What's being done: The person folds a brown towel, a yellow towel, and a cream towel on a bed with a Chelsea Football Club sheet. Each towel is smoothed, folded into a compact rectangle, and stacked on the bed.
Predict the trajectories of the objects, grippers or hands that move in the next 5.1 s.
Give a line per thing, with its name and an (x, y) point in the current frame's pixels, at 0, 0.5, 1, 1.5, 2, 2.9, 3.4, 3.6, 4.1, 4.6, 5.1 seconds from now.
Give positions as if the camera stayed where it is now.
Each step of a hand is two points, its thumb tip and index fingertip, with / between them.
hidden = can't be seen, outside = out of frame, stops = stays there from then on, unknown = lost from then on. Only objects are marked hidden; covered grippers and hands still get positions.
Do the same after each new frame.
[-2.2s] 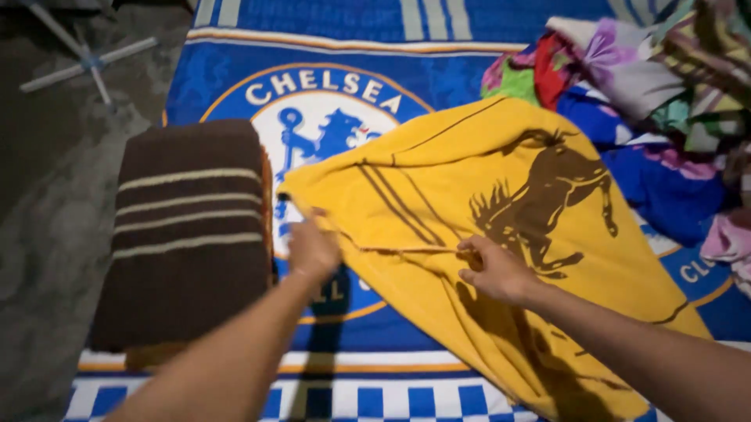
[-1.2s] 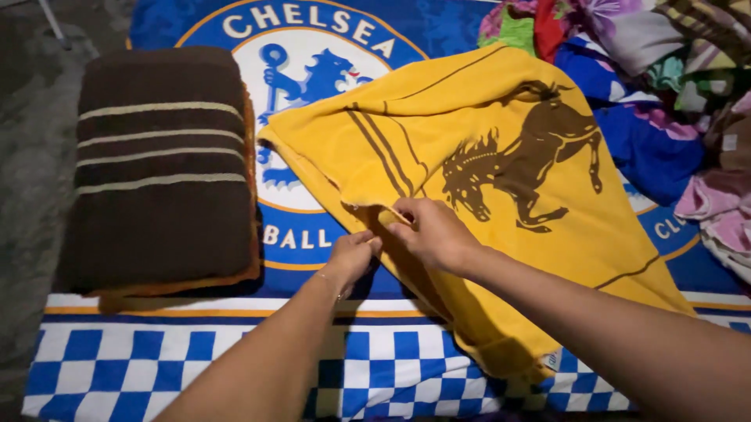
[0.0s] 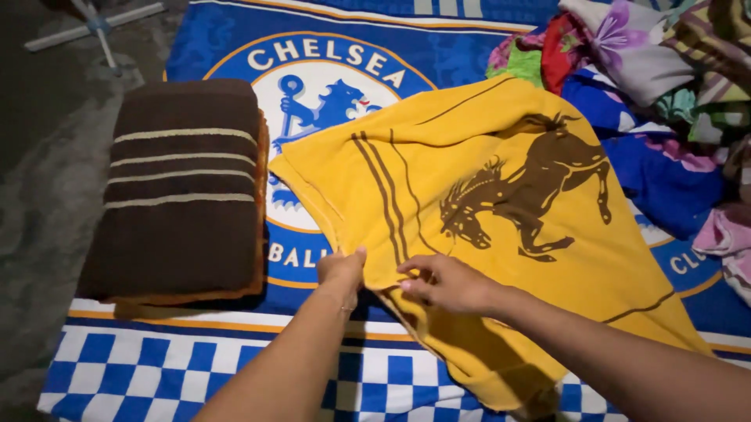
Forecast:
yellow Ferrari towel: (493, 223) (471, 232) (487, 244) (512, 249) (450, 259) (472, 266) (526, 21) (503, 69) (462, 227) (470, 264) (432, 256)
left hand: (365, 248)/(360, 253) (316, 256)/(302, 257) (304, 254)/(300, 247) (233, 211)/(234, 202) (239, 271)/(237, 270) (219, 234)/(219, 224) outside (219, 34)/(207, 61) (297, 316)/(274, 313) (297, 293)/(277, 285) (289, 238)/(290, 230)
right hand: (403, 288)/(400, 274) (534, 225)/(542, 211) (567, 198)/(566, 207) (637, 142)/(610, 156) (586, 233)/(590, 265) (608, 158)/(587, 170) outside (717, 30)/(694, 50) (624, 272)/(632, 277) (521, 235)/(521, 215) (338, 203)/(343, 182)

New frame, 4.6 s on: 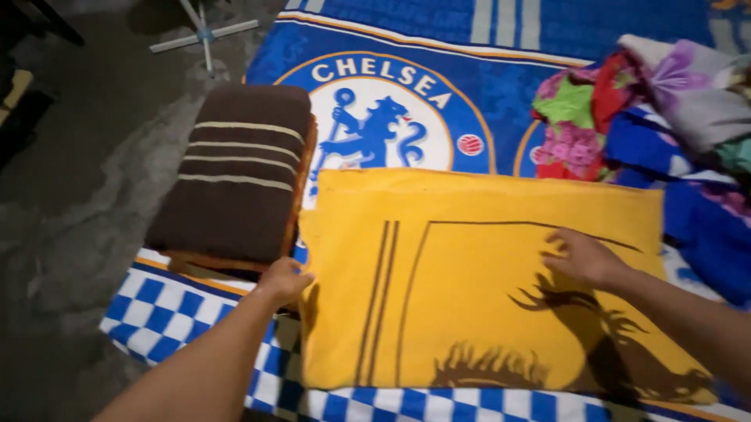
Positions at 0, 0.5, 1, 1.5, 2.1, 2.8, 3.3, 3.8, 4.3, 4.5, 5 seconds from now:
yellow Ferrari towel: (487, 281) (442, 262) (463, 268) (458, 267) (448, 266) (468, 269) (480, 278) (488, 269) (479, 275) (480, 272) (489, 260)
left hand: (311, 276)/(296, 266) (311, 223)/(315, 216) (327, 223)/(320, 215) (324, 190)/(318, 191) (331, 184)/(341, 189) (311, 180)/(315, 171) (286, 175)/(282, 167) (300, 158)/(292, 156) (302, 227)/(297, 230) (306, 301)/(292, 297) (326, 310)/(309, 316)
right hand: (546, 261)/(552, 241) (362, 198)/(372, 180) (371, 212)/(379, 206) (375, 206)/(385, 199) (338, 200)/(344, 203) (406, 250)/(415, 217) (639, 279)/(627, 254) (667, 210)/(663, 180) (624, 215)/(641, 174) (620, 248)/(640, 208) (661, 347)/(681, 360)

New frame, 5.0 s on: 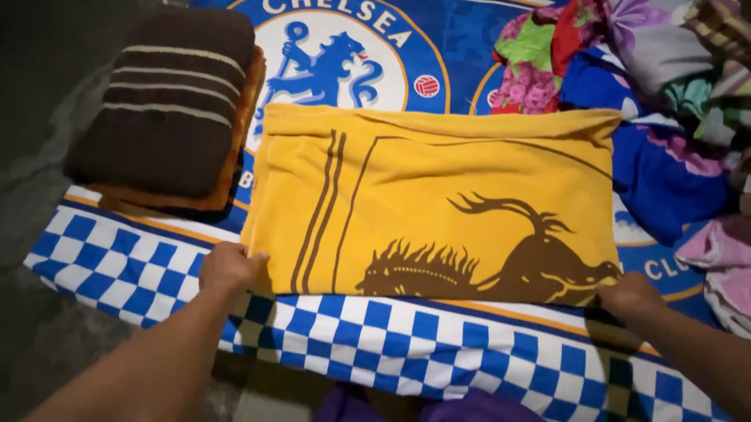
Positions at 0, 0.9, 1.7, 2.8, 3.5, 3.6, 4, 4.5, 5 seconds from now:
yellow Ferrari towel: (434, 205) (447, 243) (420, 229) (445, 233) (457, 243) (456, 243) (444, 244) (432, 259) (422, 241)
left hand: (268, 254)/(253, 261) (257, 243)/(248, 237) (261, 146)/(265, 146) (392, 174)/(404, 152) (405, 160)/(404, 144) (405, 157)/(405, 144) (409, 252)/(392, 245) (291, 187)/(230, 173) (342, 216)/(349, 218)
right hand: (592, 286)/(610, 297) (552, 258)/(573, 235) (393, 151)/(402, 149) (516, 197)/(515, 164) (574, 169)/(572, 164) (572, 181)/(562, 181) (559, 248)/(557, 259) (455, 221)/(456, 218) (364, 182)/(362, 189)

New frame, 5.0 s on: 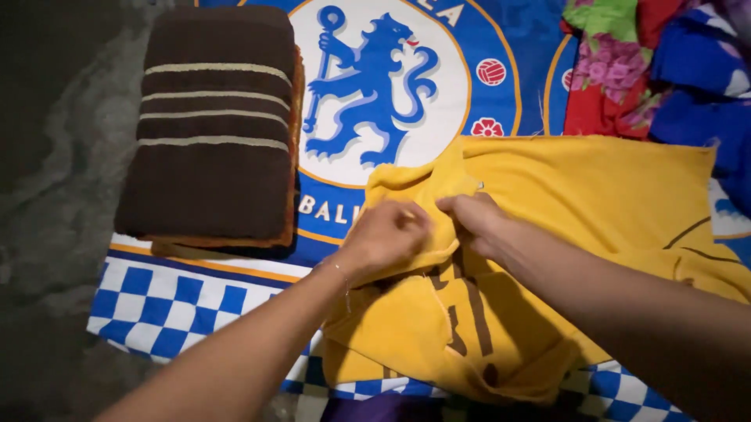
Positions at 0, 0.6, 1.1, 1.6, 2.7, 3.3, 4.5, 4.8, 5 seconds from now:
yellow Ferrari towel: (516, 258) (502, 261) (504, 251) (482, 256) (493, 256) (513, 257) (513, 274) (506, 268) (508, 269)
left hand: (416, 238)/(420, 236) (355, 159)/(351, 157) (319, 157)/(320, 150) (314, 169)/(313, 176) (325, 157)/(309, 155) (407, 296)/(389, 275) (325, 293)/(310, 282) (322, 271)/(307, 258) (331, 243)/(305, 232)
right hand: (435, 193)/(427, 198) (427, 191)/(419, 192) (364, 188)/(377, 184) (371, 245)/(385, 236) (348, 228)/(357, 235) (473, 294)/(477, 273) (455, 303)/(457, 299) (473, 327)/(471, 322) (457, 334)/(458, 319)

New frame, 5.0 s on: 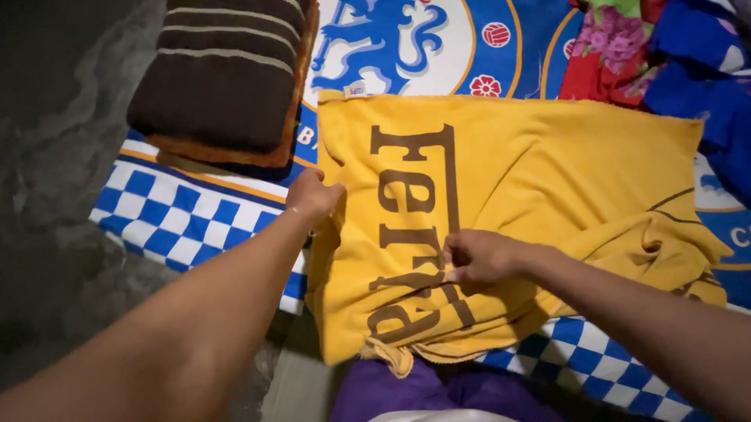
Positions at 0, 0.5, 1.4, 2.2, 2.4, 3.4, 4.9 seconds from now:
yellow Ferrari towel: (505, 223) (509, 221) (494, 222) (512, 247) (515, 248) (522, 243) outside
left hand: (340, 184)/(318, 174) (352, 164)/(337, 151) (519, 327)/(522, 293) (448, 248)/(419, 237) (379, 242)/(327, 238) (331, 205)/(322, 213) outside
right hand: (447, 276)/(450, 264) (426, 246)/(428, 233) (573, 322)/(577, 291) (640, 269)/(650, 263) (663, 269)/(711, 249) (686, 229)/(665, 253) outside

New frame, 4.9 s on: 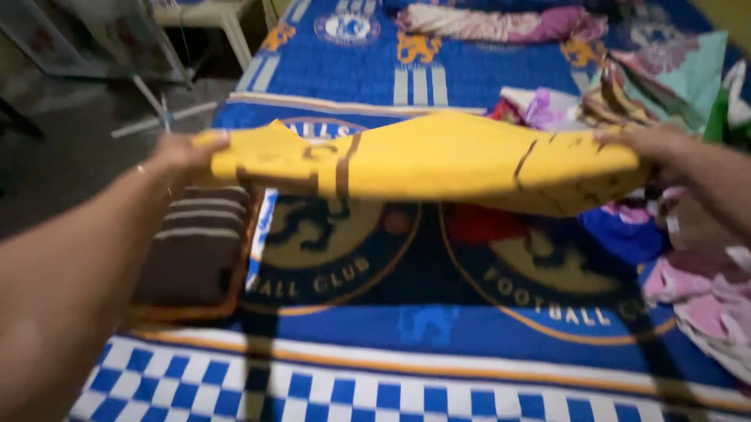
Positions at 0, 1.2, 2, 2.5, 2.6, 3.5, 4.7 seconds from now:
yellow Ferrari towel: (417, 162) (414, 292) (439, 302) (423, 301) (419, 300) (410, 281) (401, 279)
left hand: (225, 139)/(218, 150) (276, 327)/(254, 310) (398, 246)/(383, 239) (384, 230)/(366, 220) (366, 237)/(351, 225) (335, 266)/(339, 235) (460, 275)/(446, 264)
right hand: (596, 135)/(602, 145) (558, 295)/(557, 306) (563, 236)/(555, 228) (554, 235)/(574, 221) (544, 239)/(562, 216) (398, 317)/(405, 286) (532, 295)/(519, 268)

